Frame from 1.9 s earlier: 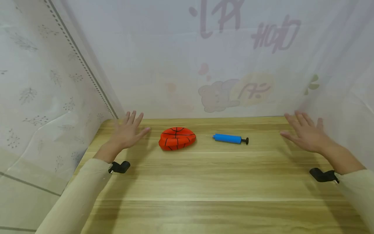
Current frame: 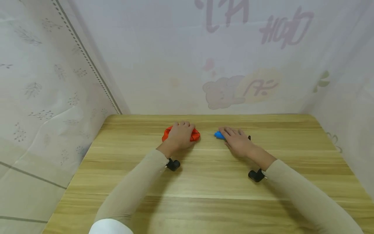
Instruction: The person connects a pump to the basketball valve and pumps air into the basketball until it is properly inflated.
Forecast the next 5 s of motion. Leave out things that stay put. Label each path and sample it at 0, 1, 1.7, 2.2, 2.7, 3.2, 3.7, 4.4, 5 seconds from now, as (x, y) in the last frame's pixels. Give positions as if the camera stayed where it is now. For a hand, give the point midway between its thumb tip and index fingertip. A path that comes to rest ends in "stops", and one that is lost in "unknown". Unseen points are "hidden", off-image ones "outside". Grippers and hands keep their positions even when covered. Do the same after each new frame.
small orange basketball: (181, 135) (181, 135) (179, 133) (182, 134) (186, 137) (188, 139) (189, 140) (190, 142) (192, 142)
blue hand pump with black handle: (230, 136) (233, 137) (239, 137) (241, 140) (242, 142) (241, 145) (239, 144) stops
left hand: (190, 135) (194, 136) (193, 136) (197, 138) (201, 141) (204, 144) (205, 144) (207, 145) (209, 145)
right hand: (218, 135) (222, 135) (227, 136) (225, 139) (224, 143) (222, 144) (221, 145) stops

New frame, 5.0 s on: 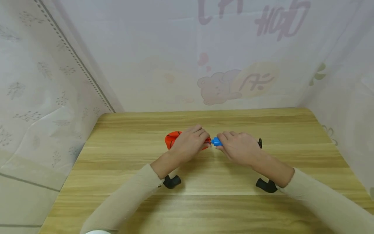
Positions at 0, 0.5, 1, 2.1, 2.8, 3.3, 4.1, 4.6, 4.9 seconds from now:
small orange basketball: (187, 140) (185, 138) (180, 131) (170, 125) stops
blue hand pump with black handle: (233, 142) (230, 144) (222, 140) (209, 137) (204, 142) (205, 145) stops
left hand: (205, 142) (203, 143) (196, 136) (185, 130) (183, 133) (186, 136) (204, 145) (210, 147) (210, 146)
right hand: (215, 144) (215, 145) (220, 141) (220, 146) (217, 158) (216, 161) (215, 161) stops

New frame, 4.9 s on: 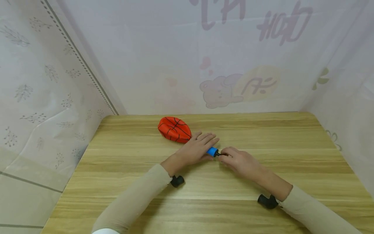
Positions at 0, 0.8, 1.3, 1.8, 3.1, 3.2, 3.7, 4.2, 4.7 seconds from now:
blue hand pump with black handle: (206, 149) (205, 147) (204, 145) (204, 145) (203, 142) stops
left hand: (212, 149) (207, 150) (205, 148) (205, 148) (205, 144) stops
right hand: (215, 162) (216, 161) (223, 163) (235, 171) (216, 154) (214, 153) (222, 160) (239, 170) (228, 162)

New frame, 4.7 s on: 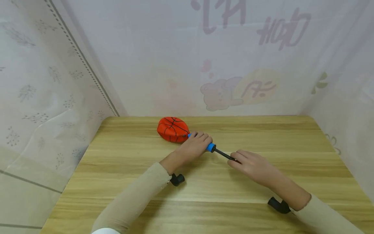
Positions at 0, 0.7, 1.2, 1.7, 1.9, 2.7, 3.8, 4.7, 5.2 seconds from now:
right hand: (228, 164) (216, 157) (229, 166) (238, 171) (237, 171) (220, 158) (224, 171) (234, 180) (228, 171)

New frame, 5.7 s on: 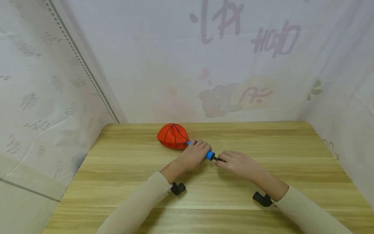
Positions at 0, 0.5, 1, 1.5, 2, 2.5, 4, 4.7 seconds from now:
right hand: (214, 164) (215, 165) (227, 176) (232, 178) (219, 167) (211, 162) (218, 167) (210, 164)

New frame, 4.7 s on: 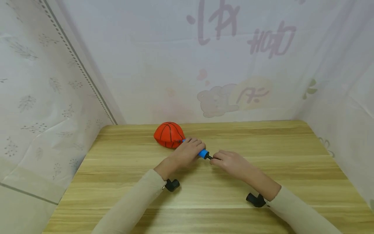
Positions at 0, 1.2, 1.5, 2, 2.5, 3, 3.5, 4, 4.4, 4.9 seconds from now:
right hand: (208, 164) (217, 170) (209, 163) (209, 161) (219, 170) (227, 175) (225, 175) (212, 166) (208, 163) (220, 174)

